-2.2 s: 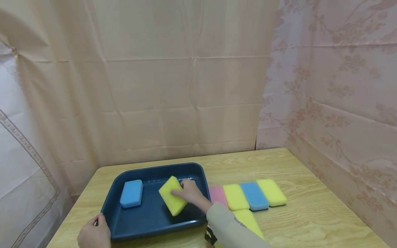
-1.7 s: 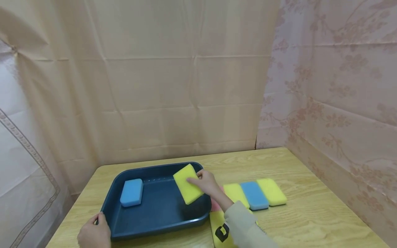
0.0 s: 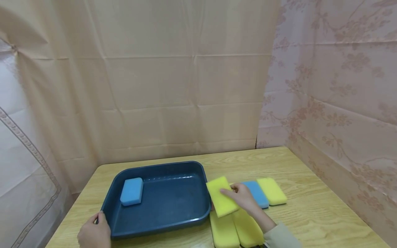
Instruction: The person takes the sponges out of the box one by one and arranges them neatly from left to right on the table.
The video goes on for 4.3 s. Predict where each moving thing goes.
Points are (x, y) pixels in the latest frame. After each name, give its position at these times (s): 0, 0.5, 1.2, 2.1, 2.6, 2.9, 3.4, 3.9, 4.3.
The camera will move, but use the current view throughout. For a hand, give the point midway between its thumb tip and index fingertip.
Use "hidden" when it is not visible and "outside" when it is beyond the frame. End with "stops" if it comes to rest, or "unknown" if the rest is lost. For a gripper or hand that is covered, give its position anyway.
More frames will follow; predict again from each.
yellow sponge: (223, 196) (229, 199) (243, 202) (257, 209) (264, 213) (268, 215) (274, 215) (273, 223) (271, 222)
right hand: (224, 190) (230, 193) (243, 196) (257, 203) (264, 207) (269, 208) (275, 209) (273, 215) (270, 215)

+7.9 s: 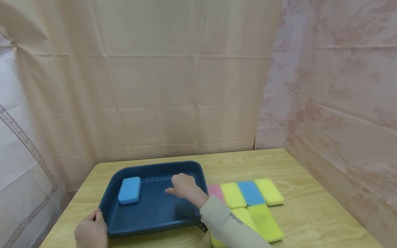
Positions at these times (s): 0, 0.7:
right hand: (172, 192) (145, 190)

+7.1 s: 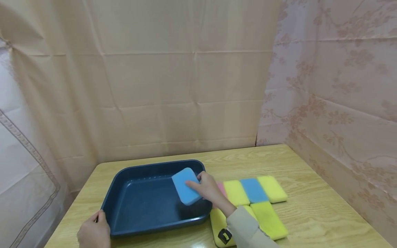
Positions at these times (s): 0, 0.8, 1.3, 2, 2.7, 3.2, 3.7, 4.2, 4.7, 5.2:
blue sponge: (187, 186) (203, 189) (214, 191) (234, 192) (255, 195) (269, 197) (286, 200) (295, 208) (291, 215) (289, 215)
right hand: (192, 181) (207, 184) (218, 186) (239, 187) (258, 189) (272, 193) (292, 196) (300, 203) (295, 210) (291, 211)

